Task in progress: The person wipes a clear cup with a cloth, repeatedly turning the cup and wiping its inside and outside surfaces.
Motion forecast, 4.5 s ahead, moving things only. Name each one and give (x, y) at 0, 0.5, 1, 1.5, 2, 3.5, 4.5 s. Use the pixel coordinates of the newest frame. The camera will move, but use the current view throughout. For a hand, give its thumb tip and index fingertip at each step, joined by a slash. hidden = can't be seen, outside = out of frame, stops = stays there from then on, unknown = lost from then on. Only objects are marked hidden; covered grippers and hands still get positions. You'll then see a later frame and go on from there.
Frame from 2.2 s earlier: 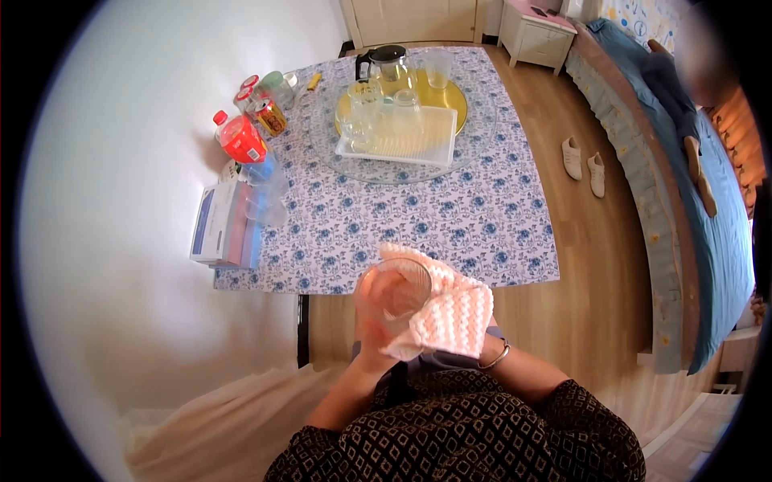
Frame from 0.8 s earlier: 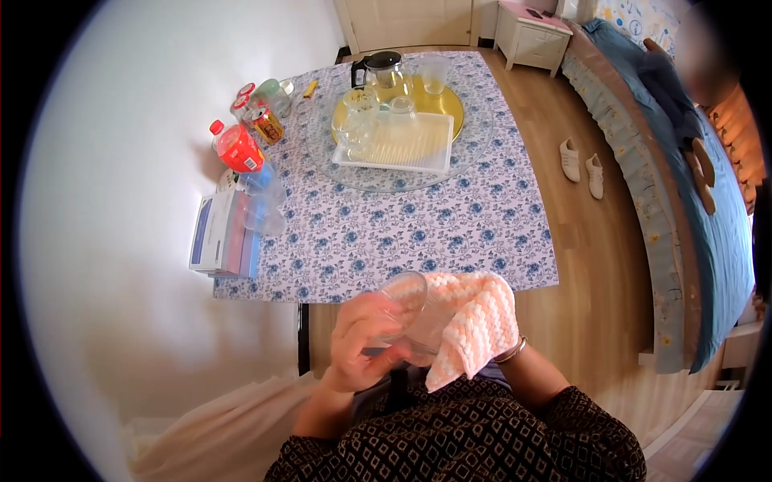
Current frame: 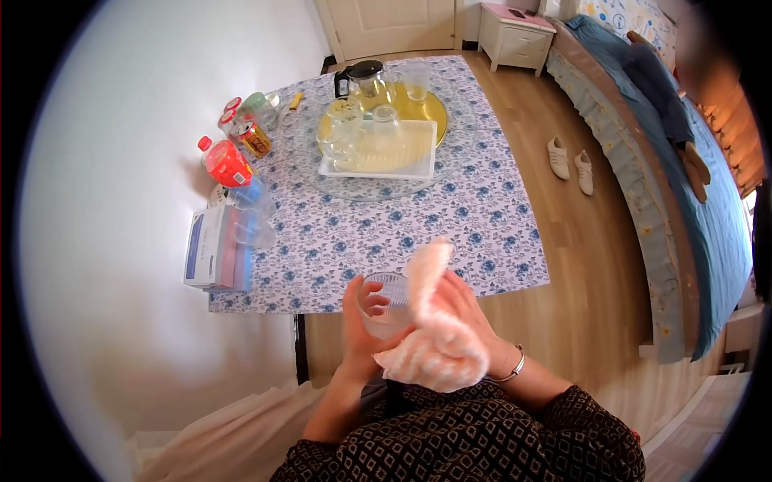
clear ribbed cup: (386, 305) (394, 326) (397, 324) (402, 329) stops
pink and white knitted cloth: (437, 331) (434, 345) (428, 323) (429, 369) (445, 365) (427, 363) (442, 360)
left hand: (416, 325)/(370, 275) (423, 340)/(389, 282) (423, 334)/(387, 281) (418, 336)/(430, 301) (393, 364)/(392, 325) (394, 332)/(409, 302) (399, 339)/(402, 305)
right hand: (422, 329)/(414, 291) (436, 363)/(409, 314) (439, 358)/(418, 309) (423, 373)/(405, 356) (424, 346)/(400, 341) (409, 381)/(390, 346) (409, 358)/(397, 335)

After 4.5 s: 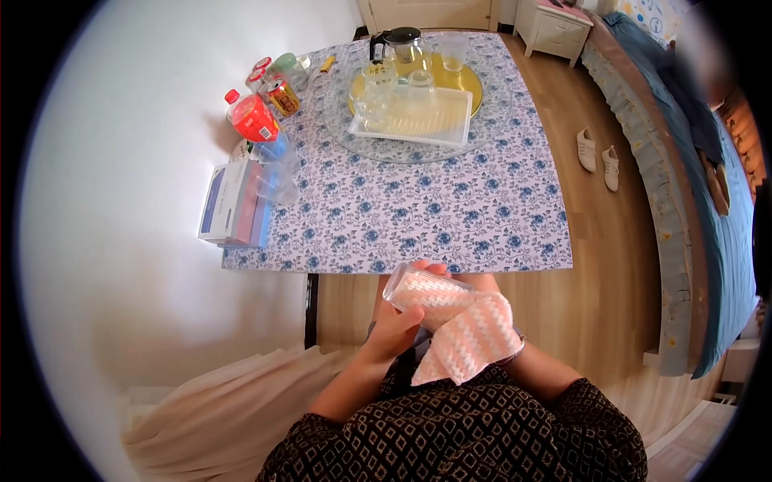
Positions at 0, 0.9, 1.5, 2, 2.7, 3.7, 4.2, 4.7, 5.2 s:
clear ribbed cup: (428, 296) (417, 292) (376, 274) (423, 302) hidden (405, 279) (414, 294) (410, 296) (426, 295)
pink and white knitted cloth: (464, 329) (437, 326) (482, 305) (468, 314) (438, 322) (443, 304) (454, 303) (436, 304) (453, 297)
left hand: (423, 302)/(428, 268) (415, 292)/(421, 270) (387, 282)/(377, 257) (446, 340)/(439, 280) (433, 336)/(438, 311) (400, 273)/(435, 265) (411, 298)/(426, 268) (401, 279)/(410, 261) (403, 281)/(405, 262)
right hand: (431, 324)/(420, 299) (416, 329)/(404, 301) (456, 307)/(441, 282) (427, 326)/(426, 280) (425, 327)/(426, 286) (443, 313)/(437, 278) (432, 307)/(433, 277) (430, 303)/(423, 278) (444, 280)/(440, 279)

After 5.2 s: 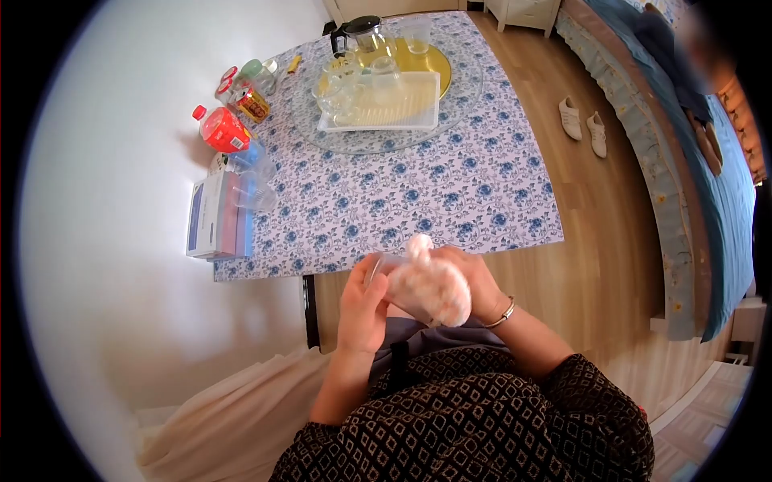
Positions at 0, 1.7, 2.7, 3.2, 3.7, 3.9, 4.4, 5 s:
clear ribbed cup: (405, 287) (418, 323) (416, 302) (413, 290) (407, 299) (406, 281) (388, 284) hidden
pink and white knitted cloth: (432, 287) (436, 314) (442, 293) (450, 288) (433, 309) (437, 292) (458, 291) (433, 298)
left hand: (378, 276)/(381, 255) (391, 310)/(391, 294) (390, 270)/(393, 263) (387, 280)/(385, 258) (389, 284)/(384, 252) (389, 276)/(393, 256) (400, 286)/(390, 257) (441, 319)/(426, 268)
right hand: (419, 271)/(417, 270) (420, 308)/(406, 304) (428, 292)/(421, 274) (419, 290)/(413, 282) (403, 310)/(400, 299) (424, 291)/(418, 270) (438, 293)/(420, 271) (420, 293)/(409, 259)

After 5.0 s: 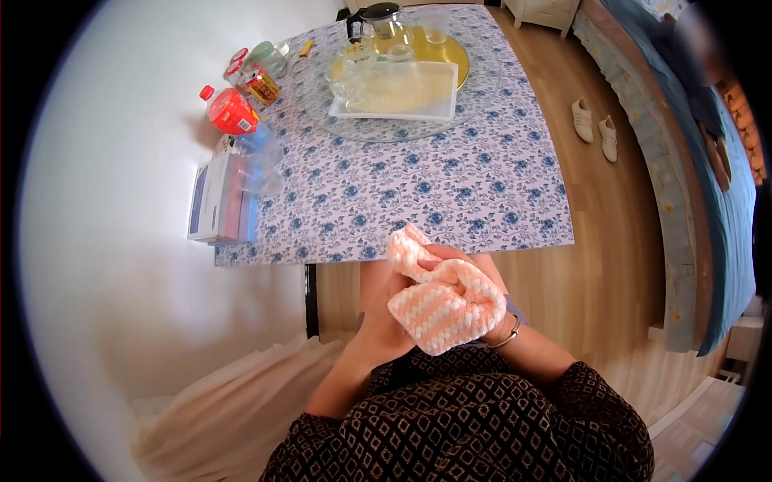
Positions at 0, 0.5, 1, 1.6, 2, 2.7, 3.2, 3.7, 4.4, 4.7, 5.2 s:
clear ribbed cup: hidden hidden hidden (384, 267) (385, 268) (388, 270) (396, 267) (420, 256) (402, 289) stops
pink and white knitted cloth: (444, 296) (451, 290) (421, 292) (426, 311) (420, 292) (419, 283) (430, 278) (454, 273) (438, 304) stops
left hand: (451, 318)/(439, 265) (434, 318)/(441, 275) (438, 317)/(437, 288) (399, 269)/(400, 245) (389, 270)/(397, 250) (391, 279)/(407, 257) (398, 271)/(401, 254) (435, 276)/(432, 237) (400, 288)/(408, 266) (397, 289)/(402, 267) (391, 286)/(406, 273)
right hand: (431, 291)/(421, 254) (438, 298)/(426, 272) (420, 294)/(419, 263) (415, 288)/(406, 259) (399, 317)/(379, 270) (413, 277)/(410, 248) (418, 287)/(417, 256) (438, 282)/(441, 244) (432, 302)/(431, 270) (429, 309)/(428, 272) (428, 309)/(428, 276)

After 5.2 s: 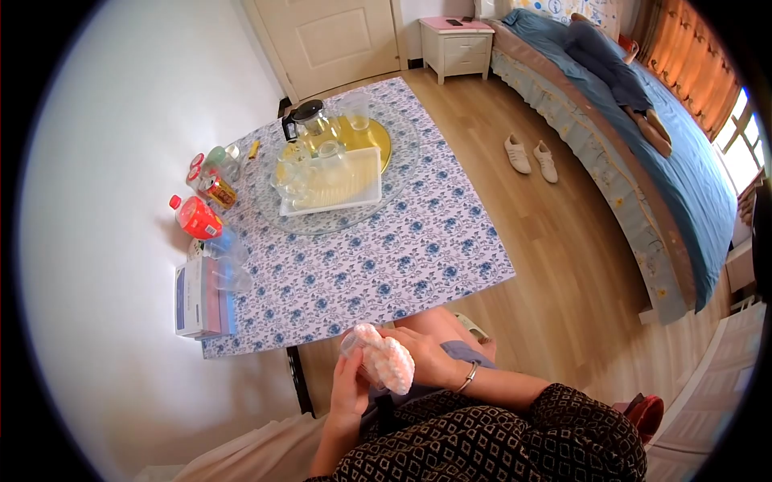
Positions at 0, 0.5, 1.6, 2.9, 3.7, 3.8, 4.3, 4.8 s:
clear ribbed cup: (363, 354) (359, 358) (362, 358) (382, 356) (409, 371) (410, 363) (403, 368) (392, 356)
pink and white knitted cloth: (387, 359) (383, 363) (389, 363) (413, 351) (426, 356) (428, 346) (422, 352) (407, 347)
left hand: (353, 350)/(365, 338) (349, 354)/(364, 342) (352, 350)/(369, 339) (372, 360)/(362, 327) (409, 392)/(383, 349) (412, 390)/(386, 342) (376, 353)/(380, 345) (361, 335)/(371, 331)
right hand: (385, 362)/(377, 335) (381, 365)/(376, 336) (385, 363)/(381, 333) (390, 355)/(381, 334) (402, 360)/(386, 352) (410, 354)/(396, 347) (399, 359)/(385, 347) (391, 350)/(382, 330)

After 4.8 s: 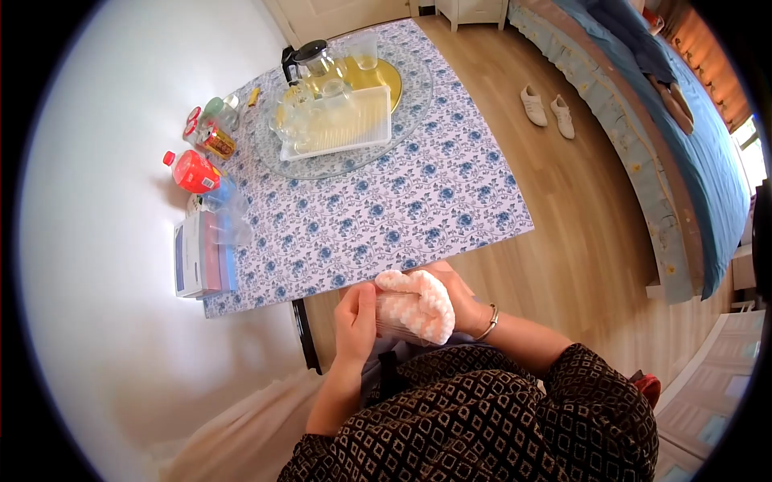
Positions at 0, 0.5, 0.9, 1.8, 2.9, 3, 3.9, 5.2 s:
clear ribbed cup: (401, 313) (394, 302) (388, 313) (373, 309) (382, 298) (381, 301) (374, 305) (356, 325)
pink and white knitted cloth: (417, 305) (419, 293) (411, 298) (412, 302) (415, 292) (421, 304) (422, 300) (437, 324)
left hand: (366, 289)/(377, 285) (368, 295)/(370, 285) (358, 293)/(367, 290) (363, 302)/(355, 284) (365, 286)/(359, 265) (373, 302)/(361, 265) (375, 319)/(371, 272) (368, 339)/(349, 302)
right hand: (399, 308)/(390, 285) (390, 297)/(385, 289) (383, 300)/(372, 292) (386, 308)/(371, 292) (386, 293)/(383, 280) (374, 315)/(372, 291) (383, 306)/(377, 292) (410, 315)/(395, 320)

